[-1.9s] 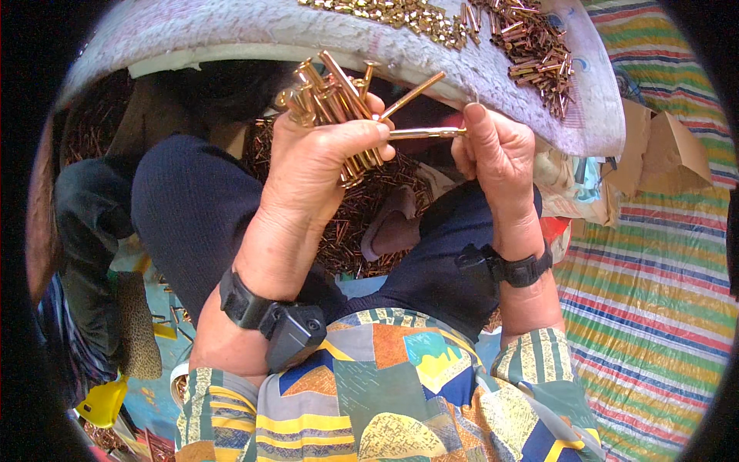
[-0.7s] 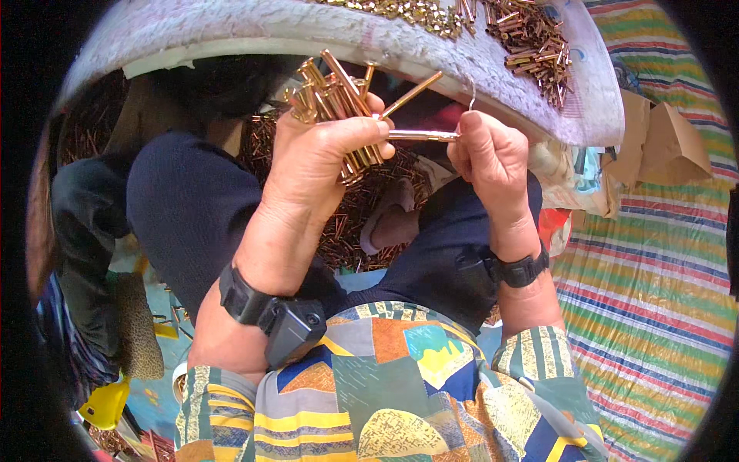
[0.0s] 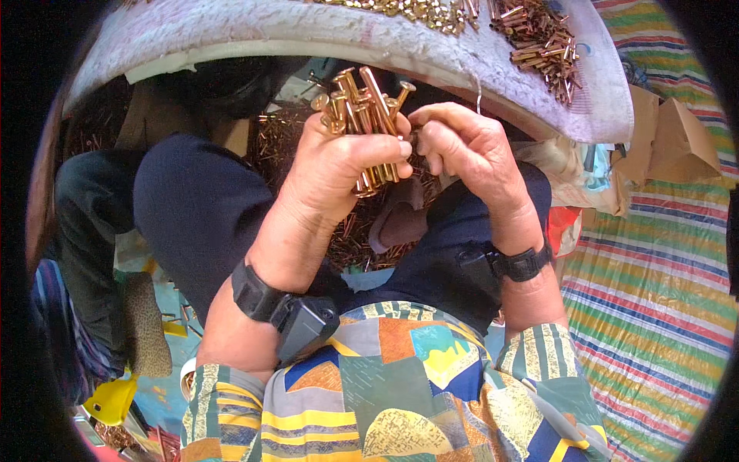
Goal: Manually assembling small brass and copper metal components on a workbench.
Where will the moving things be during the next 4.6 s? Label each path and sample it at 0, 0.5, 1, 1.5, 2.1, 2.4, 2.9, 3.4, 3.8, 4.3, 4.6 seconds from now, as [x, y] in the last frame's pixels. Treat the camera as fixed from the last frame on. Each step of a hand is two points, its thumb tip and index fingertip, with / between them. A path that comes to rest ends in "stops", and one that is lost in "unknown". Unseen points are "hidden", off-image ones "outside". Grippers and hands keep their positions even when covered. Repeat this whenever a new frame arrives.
bunch of brass bolts: [361, 121] [354, 119] [341, 117] [358, 128] [365, 128] [356, 141] [350, 129] [365, 114] [350, 120] [337, 115] [340, 115]
brass bolt with copper sleeve: [428, 138] [432, 142] [435, 187] [464, 166] hidden hidden hidden hidden hidden hidden hidden
long brass bolt: [419, 113] [426, 130] [440, 133] [457, 146] hidden hidden hidden hidden hidden hidden hidden
long brass bolt: hidden hidden hidden hidden [454, 131] [438, 133] [425, 111] [441, 100] [421, 112] [421, 98] [418, 97]
copper sleeve: hidden hidden hidden hidden hidden hidden hidden [502, 73] [440, 105] [421, 98] [418, 97]
left hand: [405, 143]/[403, 124] [383, 129]/[395, 110] [365, 134]/[388, 114] [399, 135]/[407, 129] [408, 141]/[411, 141] [394, 143]/[395, 141] [384, 124]/[388, 126] [404, 113]/[403, 114] [395, 117]/[391, 112] [381, 111]/[380, 108] [380, 110]/[382, 110]
right hand: [431, 126]/[419, 115] [457, 146]/[442, 137] [453, 157]/[432, 153] [486, 136]/[476, 140] [499, 138]/[489, 120] [557, 79]/[555, 71] [524, 45]/[520, 37] [530, 65]/[524, 57] [466, 93]/[453, 100] [473, 30]/[479, 28] [489, 40]/[481, 32]

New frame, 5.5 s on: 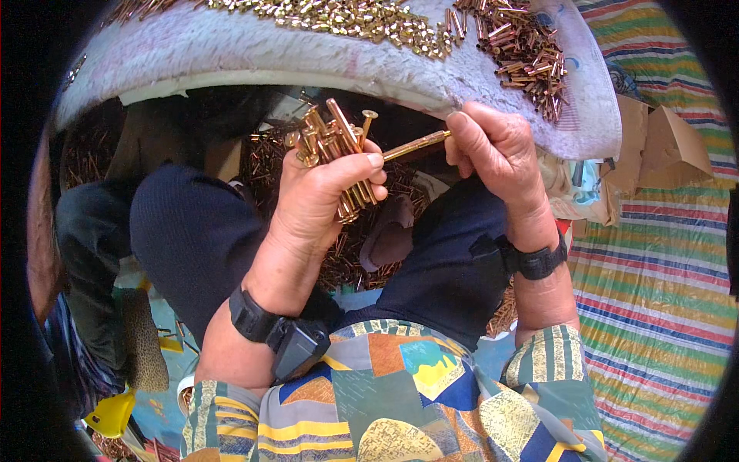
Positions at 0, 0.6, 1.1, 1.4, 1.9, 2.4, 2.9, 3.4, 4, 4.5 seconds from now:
bunch of brass bolts: [335, 152] [342, 159] [342, 165] [345, 165] [373, 166] [337, 168] [329, 160] [340, 157] [336, 165] [330, 162]
long brass bolt: [413, 146] [416, 164] [414, 171] [413, 175] hidden hidden hidden hidden hidden hidden
copper sleeve: [413, 146] [416, 164] [414, 171] [413, 175] hidden hidden hidden hidden hidden hidden
long brass bolt: hidden hidden hidden hidden hidden [411, 149] [397, 134] [410, 133] [404, 146] [404, 141]
copper sleeve: hidden hidden hidden hidden hidden hidden hidden [461, 106] [456, 122] [456, 116]
left hand: [376, 155]/[374, 147] [377, 165]/[379, 160] [377, 172]/[379, 168] [381, 175]/[380, 171] [408, 187]/[407, 175] [375, 170]/[378, 163] [361, 155]/[362, 150] [374, 156]/[375, 149] [368, 168]/[370, 160] [366, 163]/[367, 154]
right hand: [446, 129]/[454, 140] [447, 143]/[453, 170] [456, 150]/[457, 167] [443, 160]/[452, 189] [411, 151]/[418, 145] [495, 65]/[487, 68] [460, 26]/[469, 23] [487, 100]/[472, 91] [493, 114]/[478, 110] [481, 108]/[472, 107]

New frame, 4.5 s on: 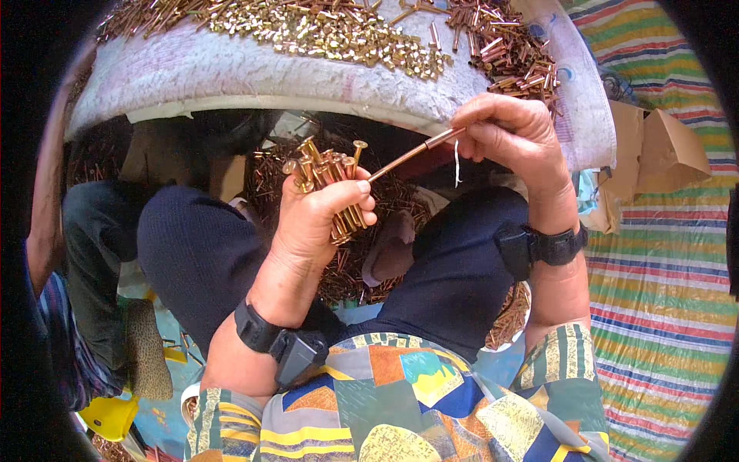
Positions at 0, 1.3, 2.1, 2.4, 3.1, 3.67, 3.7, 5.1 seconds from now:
long brass bolt: [397, 162] [403, 164] [392, 151] [393, 148] [403, 157] [405, 170] [405, 171] [412, 187]
copper sleeve: [446, 136] [406, 163] [392, 151] [393, 148] [403, 157] [405, 170] [405, 171] [412, 187]
left hand: [362, 184]/[363, 174] [376, 177]/[377, 166] [355, 170]/[359, 162] [358, 166]/[361, 157] [370, 177]/[370, 168] [369, 183]/[371, 172] [370, 184]/[371, 173] [376, 193]/[378, 186]
right hand: [469, 127]/[461, 127] [434, 148]/[436, 152] [453, 64]/[457, 62] [460, 69]/[460, 61] [441, 141]/[437, 116] [445, 154]/[448, 118] [447, 156]/[450, 119] [440, 169]/[444, 190]

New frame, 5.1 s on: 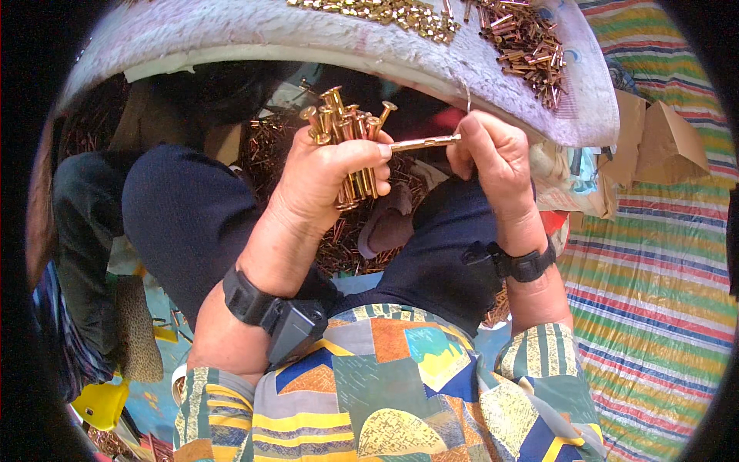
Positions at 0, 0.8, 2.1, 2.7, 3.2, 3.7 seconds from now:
bunch of brass bolts: [345, 136] [368, 145] [400, 173] [415, 170] [396, 156] [368, 143]
long brass bolt: [421, 143] [396, 143] hidden hidden hidden hidden
copper sleeve: [421, 143] [396, 143] hidden hidden hidden hidden
long brass bolt: hidden hidden [437, 145] [481, 176] [452, 162] [436, 139]
copper sleeve: hidden hidden hidden hidden [546, 95] [490, 123]
left hand: [383, 147]/[386, 142] [404, 162]/[408, 151] [436, 193]/[437, 184] [444, 182]/[438, 177] [424, 163]/[418, 163] [402, 143]/[400, 145]
right hand: [451, 127]/[453, 150] [406, 133]/[401, 130] [420, 144]/[424, 151] [460, 183]/[459, 178] [541, 96]/[550, 98] [522, 121]/[514, 115]

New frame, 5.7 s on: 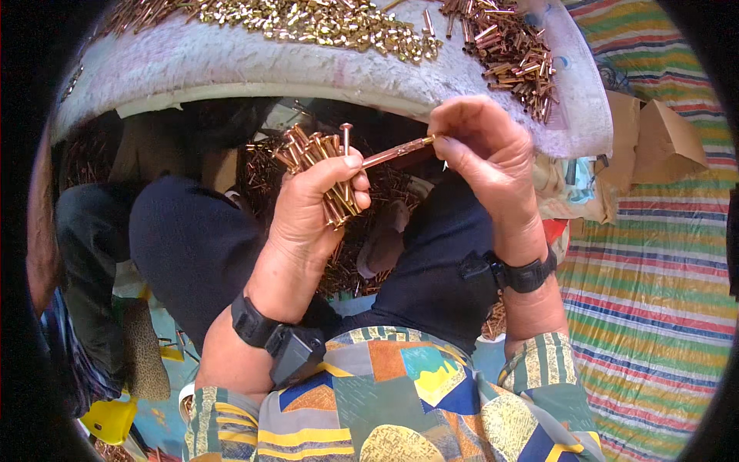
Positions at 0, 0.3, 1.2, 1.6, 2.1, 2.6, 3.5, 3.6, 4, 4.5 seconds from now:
bunch of brass bolts: [320, 165] [322, 167] [326, 170] [326, 164] [326, 165] [322, 167] [325, 168] [326, 170] [327, 167] [337, 168]
long brass bolt: [394, 152] [396, 167] [396, 166] [395, 162] [397, 163] [393, 164] [396, 178] [399, 178] [393, 175] hidden
copper sleeve: [394, 152] [396, 167] [394, 166] [392, 162] [395, 164] [391, 164] [396, 178] [399, 178] [391, 175] hidden
small brass nut: [430, 140] [432, 160] [430, 158] [429, 155] [432, 155] [433, 156] [425, 179] [431, 178] [423, 173] hidden
left hand: [351, 157]/[359, 158] [356, 165]/[358, 163] [358, 166]/[360, 165] [360, 160]/[362, 161] [362, 164]/[364, 161] [353, 160]/[355, 162] [360, 171]/[364, 168] [361, 170]/[364, 168] [363, 163]/[364, 164] [370, 164]/[370, 166]
right hand: [439, 142]/[436, 121] [432, 141]/[435, 135] [436, 141]/[432, 143] [436, 142]/[433, 143] [443, 137]/[437, 140] [439, 155]/[431, 156] [431, 171]/[427, 184] [429, 181]/[426, 190] [432, 166]/[430, 192] [366, 212]/[385, 188]

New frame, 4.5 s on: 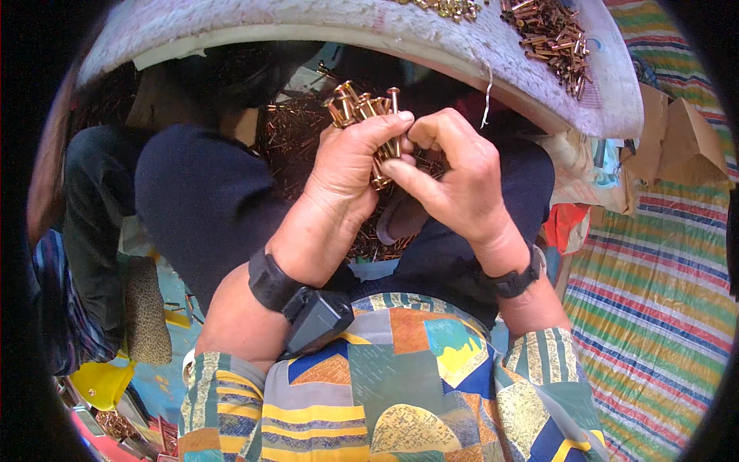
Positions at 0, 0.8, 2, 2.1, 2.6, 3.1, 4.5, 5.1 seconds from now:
bunch of brass bolts: [366, 120] [383, 137] [368, 125] [369, 123] [362, 123] stops
long brass bolt: hidden [456, 149] [436, 101] [436, 101] [431, 100] [432, 98] [436, 103] [443, 103]
copper sleeve: hidden hidden hidden hidden hidden [534, 63] [433, 104] [440, 104]
left hand: [403, 117]/[402, 120] [422, 134]/[422, 141] [403, 118]/[403, 122] [404, 118]/[404, 121] [398, 116]/[397, 120] [397, 118]/[399, 119] [392, 114]/[394, 111] [399, 112]/[403, 110]
right hand: [396, 166]/[419, 142] [493, 150]/[497, 144] [528, 51]/[528, 46] [529, 48]/[529, 43] [531, 59]/[526, 47] [540, 60]/[531, 48] outside outside

